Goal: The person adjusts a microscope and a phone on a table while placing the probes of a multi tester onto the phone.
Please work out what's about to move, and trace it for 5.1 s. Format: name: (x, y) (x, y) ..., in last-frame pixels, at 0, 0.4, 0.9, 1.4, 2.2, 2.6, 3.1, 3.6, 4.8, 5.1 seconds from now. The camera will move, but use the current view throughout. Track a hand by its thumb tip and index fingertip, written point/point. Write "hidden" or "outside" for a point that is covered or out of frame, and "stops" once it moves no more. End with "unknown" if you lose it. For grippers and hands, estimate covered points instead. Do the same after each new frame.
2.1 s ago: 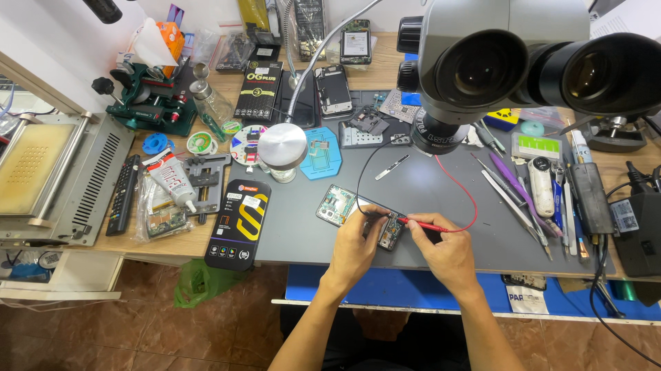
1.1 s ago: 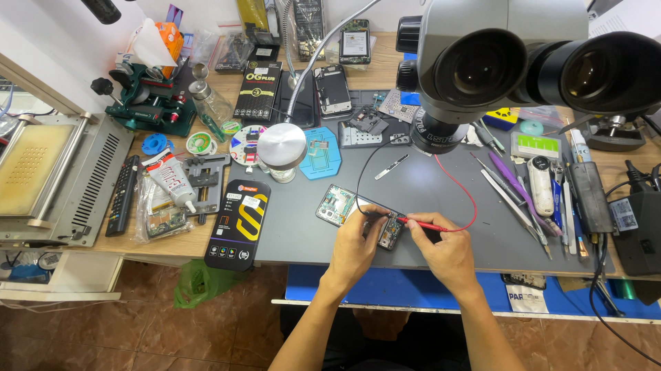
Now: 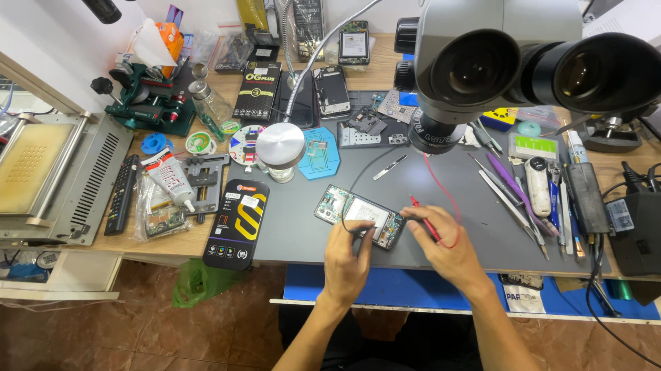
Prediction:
opened smartphone with exposed battery: (359, 217) (359, 217) (371, 209) stops
red multimeter probe: (426, 220) (421, 222) (421, 232) (411, 193) (408, 169) (458, 197) (464, 200) (415, 219) stops
black multimeter probe: (359, 231) (351, 236) (354, 213) (344, 211) (337, 209) (335, 214) (343, 217) (347, 223) stops
thin silver and black strip: (389, 167) (389, 167) (389, 167) (389, 167) (391, 166) (442, 181) stops
left hand: (374, 230)/(376, 225) (365, 243)/(365, 232) (367, 218)/(367, 212) (357, 217)/(357, 210) (349, 214)/(348, 209) (348, 218)/(346, 211) (356, 223)/(354, 217) (363, 232)/(362, 223) (369, 233)/(368, 227) (368, 233)/(368, 227)
right hand: (412, 222)/(405, 211) (409, 224)/(399, 213) (406, 233)/(402, 229) (401, 194)/(393, 185) (404, 178)/(399, 171) (439, 202)/(440, 188) (450, 194)/(446, 198) (409, 219)/(404, 217) (403, 225)/(398, 219) (405, 219)/(402, 217)

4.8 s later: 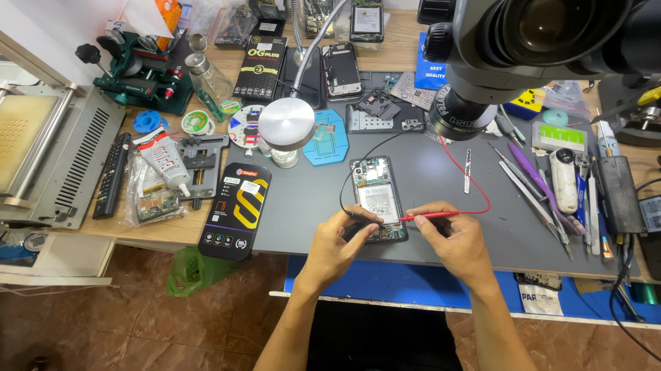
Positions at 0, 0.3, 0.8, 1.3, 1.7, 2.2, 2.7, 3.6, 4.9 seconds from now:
black multimeter probe: (362, 218) (362, 217) (359, 202) (357, 215) stops
left hand: (380, 228)/(380, 220) (380, 227)/(379, 220) (372, 210)/(372, 204) (374, 224)/(372, 216) stops
right hand: (417, 220)/(412, 213) (420, 213)/(416, 210) (420, 210)/(404, 201) (418, 216)/(413, 209) (412, 221)/(406, 216) (411, 222)/(405, 217) stops

